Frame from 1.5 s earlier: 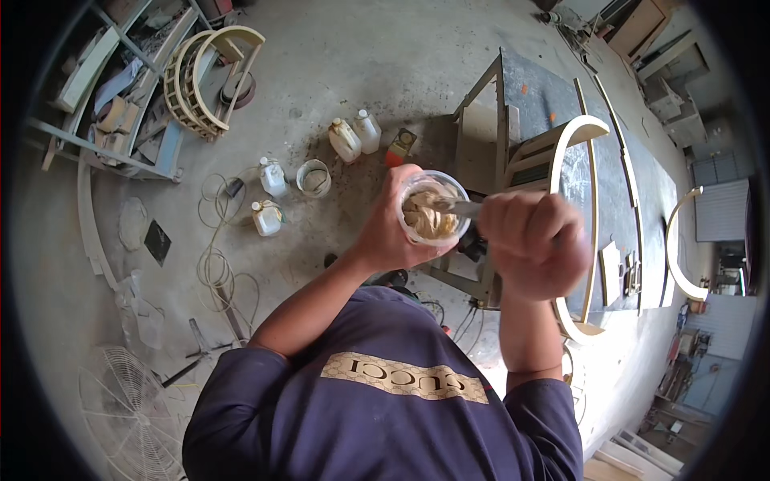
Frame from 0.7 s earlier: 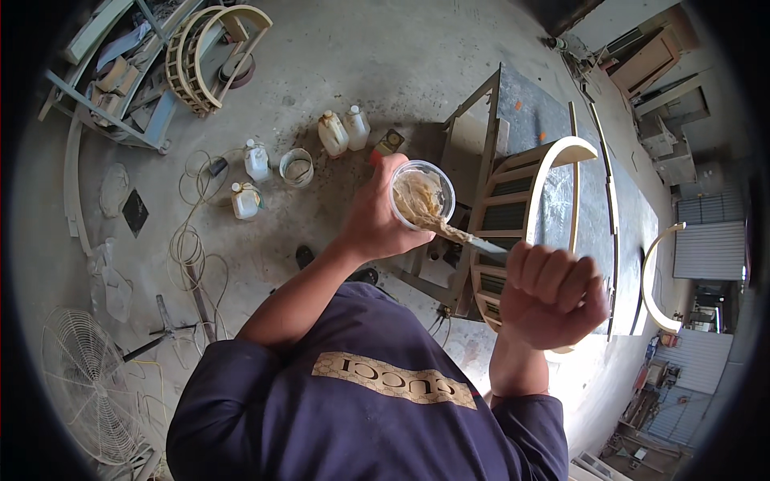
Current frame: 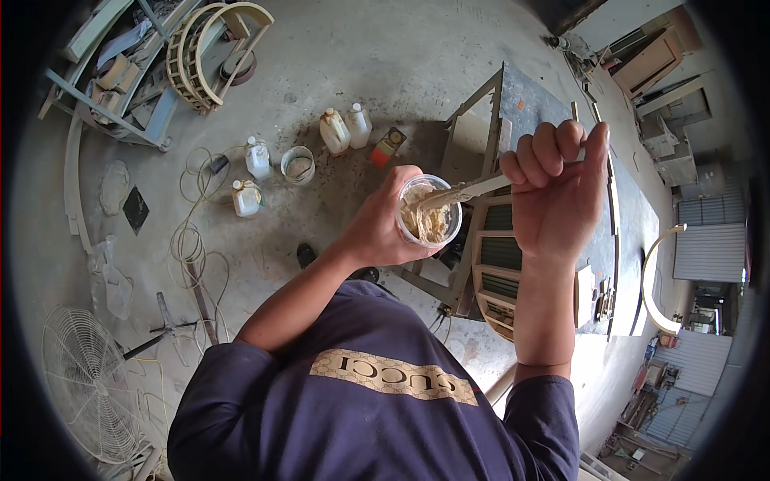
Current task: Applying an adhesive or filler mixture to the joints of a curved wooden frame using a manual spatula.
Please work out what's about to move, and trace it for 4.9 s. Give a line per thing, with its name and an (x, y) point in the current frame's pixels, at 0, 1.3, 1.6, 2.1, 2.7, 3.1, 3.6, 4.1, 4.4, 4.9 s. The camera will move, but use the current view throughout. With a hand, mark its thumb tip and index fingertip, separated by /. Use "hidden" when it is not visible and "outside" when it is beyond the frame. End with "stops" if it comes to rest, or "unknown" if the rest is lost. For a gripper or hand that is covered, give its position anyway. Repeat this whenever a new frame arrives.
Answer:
clear plastic cup of filler: (428, 212) (365, 215) (308, 163) (259, 133) (263, 100) (250, 102) (216, 152) (233, 169) (236, 169) (241, 175)
flat green mixing spatula: (481, 188) (335, 171) (277, 130) (224, 95) (242, 39) (258, 78) (190, 152) (212, 164) (215, 164) (217, 172)
powder-coated scooping stick: (302, 171) (302, 171) (302, 171) (302, 171) (302, 171) (302, 171) (303, 172) (311, 187) (312, 170) (310, 184)
left hand: (436, 244)/(425, 169) (383, 241)/(363, 183) (323, 184)/(304, 135) (276, 139)/(254, 113) (283, 109)/(248, 89) (273, 105)/(234, 93) (229, 145)/(199, 156) (237, 163)/(213, 173) (241, 165)/(219, 170) (251, 170)/(224, 178)
right hand: (610, 130)/(575, 167) (360, 132)/(379, 159) (252, 93)/(276, 110) (218, 101)/(229, 95) (237, 45)/(238, 41) (254, 21)/(250, 23) (301, 162)/(306, 163) (312, 178)/(313, 179) stops

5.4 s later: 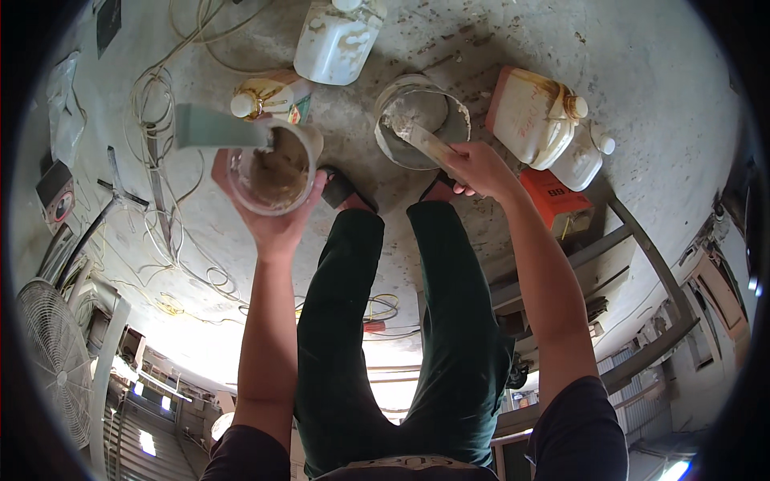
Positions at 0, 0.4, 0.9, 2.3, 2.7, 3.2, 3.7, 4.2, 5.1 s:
clear plastic cup of filler: (273, 166) (333, 138) (395, 134) outside hidden outside outside outside outside
flat green mixing spatula: (225, 130) (333, 99) (453, 97) hidden hidden hidden outside outside hidden
powder-coated scooping stick: (430, 146) (471, 174) (465, 175) hidden (402, 164) (402, 164) hidden hidden hidden
left hand: (321, 176)/(227, 142) (370, 154)/(299, 109) (424, 157)/(373, 98) unknown
right hand: (447, 156)/(443, 157) (492, 189)/(483, 186) (507, 216)/(497, 187) unknown

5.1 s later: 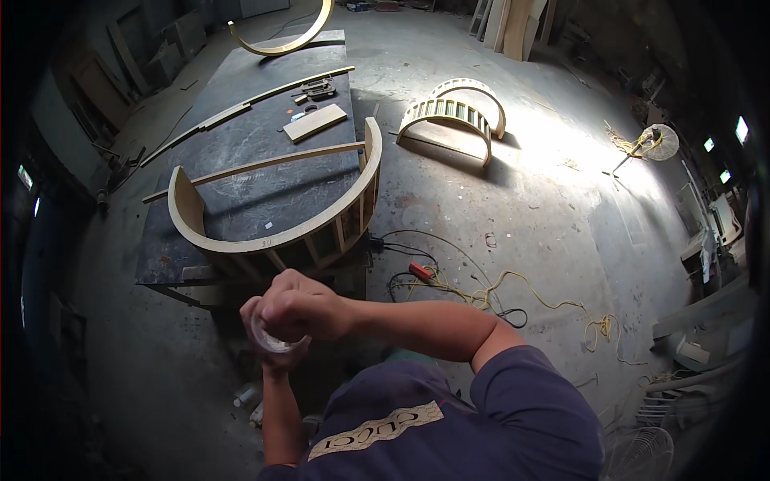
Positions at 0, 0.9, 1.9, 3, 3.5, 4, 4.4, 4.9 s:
clear plastic cup of filler: (276, 333) (304, 310) (306, 331) (300, 306) (298, 315) (265, 326) (259, 295) (287, 292)
flat green mixing spatula: hidden (261, 315) (252, 332) (290, 292) (263, 314) (279, 302) (293, 292) (309, 280)
left hand: (312, 337)/(276, 303) (331, 330)/(278, 286) (319, 372)/(312, 310) (325, 304)/(271, 290) (324, 314)/(267, 301) (282, 322)/(241, 299) (283, 294)/(251, 264) (304, 302)/(273, 260)
right hand: (263, 298)/(300, 315) (262, 239)/(296, 272) (211, 266)/(260, 282) (329, 213)/(325, 256) (282, 259)/(304, 287) (232, 299)/(237, 308) (262, 235)/(275, 260) (294, 225)/(307, 257)

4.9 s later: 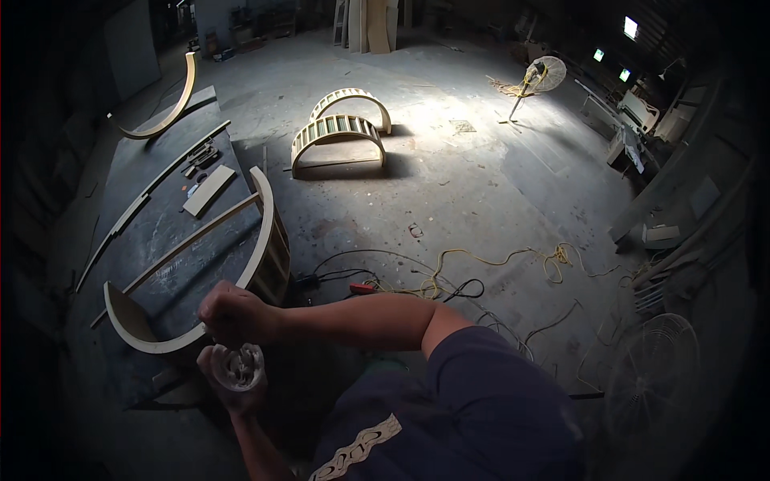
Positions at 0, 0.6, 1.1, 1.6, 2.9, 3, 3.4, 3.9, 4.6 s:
clear plastic cup of filler: (237, 367) (244, 360) (263, 356) (246, 376) (263, 369) (263, 365) (267, 360) (268, 355) (278, 365)
flat green mixing spatula: (236, 354) (223, 371) (217, 362) (217, 404) (245, 354) (244, 353) (256, 354) (272, 358) (249, 363)
left hand: (256, 369)/(211, 343) (277, 376)/(225, 338) (287, 373)/(231, 340) (279, 395)/(226, 349) (291, 378)/(234, 357) (293, 371)/(235, 355) (289, 349)/(237, 355) (288, 345)/(239, 354) (309, 361)/(247, 360)
right hand: (200, 312)/(225, 334) (219, 312)/(255, 326) (205, 302)/(242, 314) (223, 379)/(253, 356) (247, 277)/(260, 316) (249, 282)/(262, 319) (264, 296)/(271, 323) (285, 288)/(288, 322) (233, 312)/(267, 321)

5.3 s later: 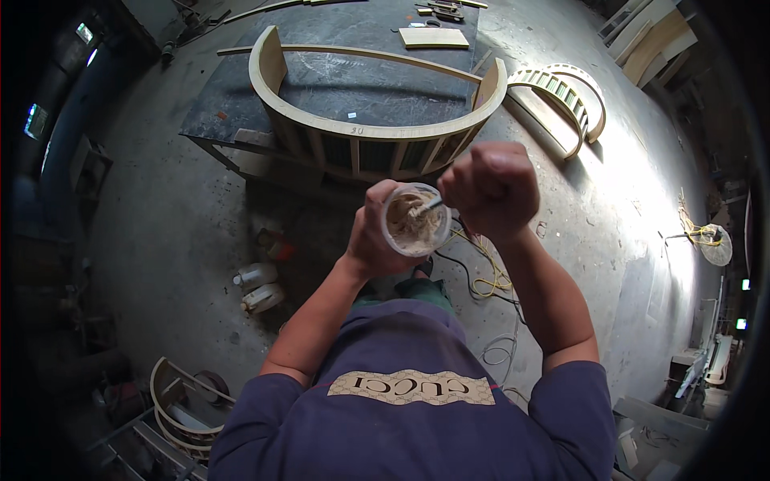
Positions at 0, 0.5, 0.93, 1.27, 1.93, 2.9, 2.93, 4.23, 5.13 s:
clear plastic cup of filler: (415, 220) (397, 215) (377, 203) (381, 204) (401, 211) (412, 202) (414, 199) (387, 262) (275, 351)
flat green mixing spatula: (432, 206) (419, 210) (407, 213) (417, 211) (405, 198) (420, 163) (418, 167) (398, 219) (209, 347)
left hand: (435, 239)/(400, 185) (422, 244)/(392, 180) (402, 233)/(371, 171) (402, 233)/(366, 170) (411, 232)/(409, 168) (424, 215)/(437, 175) (432, 225)/(432, 170) (404, 291)/(381, 227) (296, 352)/(235, 344)
right hand: (492, 158)/(501, 193) (450, 208)/(471, 227) (483, 170)/(494, 201) (501, 174)/(504, 203) (439, 116)/(456, 145) (473, 57)/(492, 104) (471, 61)/(489, 110) (472, 166)/(439, 148) (366, 137)/(384, 126)

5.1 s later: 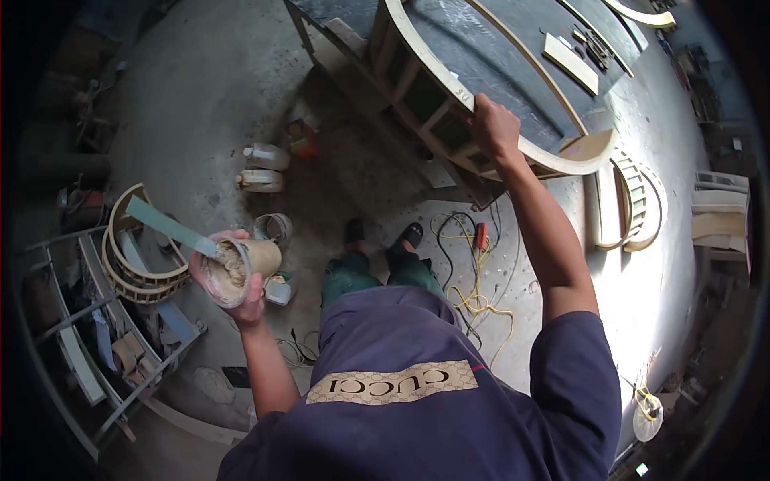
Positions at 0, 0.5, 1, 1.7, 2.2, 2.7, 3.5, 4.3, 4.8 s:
clear plastic cup of filler: (238, 267) (247, 260) (207, 278) (215, 255) (311, 241) (353, 237) (413, 240) (414, 271) (426, 291)
flat green mixing spatula: (174, 228) (179, 218) (142, 242) (177, 216) (284, 204) (332, 197) (404, 202) (429, 250) (441, 277)
curved ribbed wooden frame with green lining: (451, 118) (508, 112) (477, 207) (394, 252) (398, 234) (413, 228) (433, 229) stops
left hand: (258, 281)/(203, 236) (265, 275)/(205, 228) (226, 286)/(173, 249) (235, 266)/(191, 229) (325, 261)/(288, 215) (365, 257)/(333, 211) (418, 264)/(405, 212) (413, 293)/(423, 251) (423, 309)/(435, 273)
right hand: (459, 108)/(482, 111) (572, 82)/(585, 97) (640, 258)/(629, 244) (452, 268)/(460, 268) (429, 240)/(436, 239) (435, 227)/(439, 227) (445, 260)/(456, 251) (358, 362)/(356, 366) (340, 372)/(346, 375)

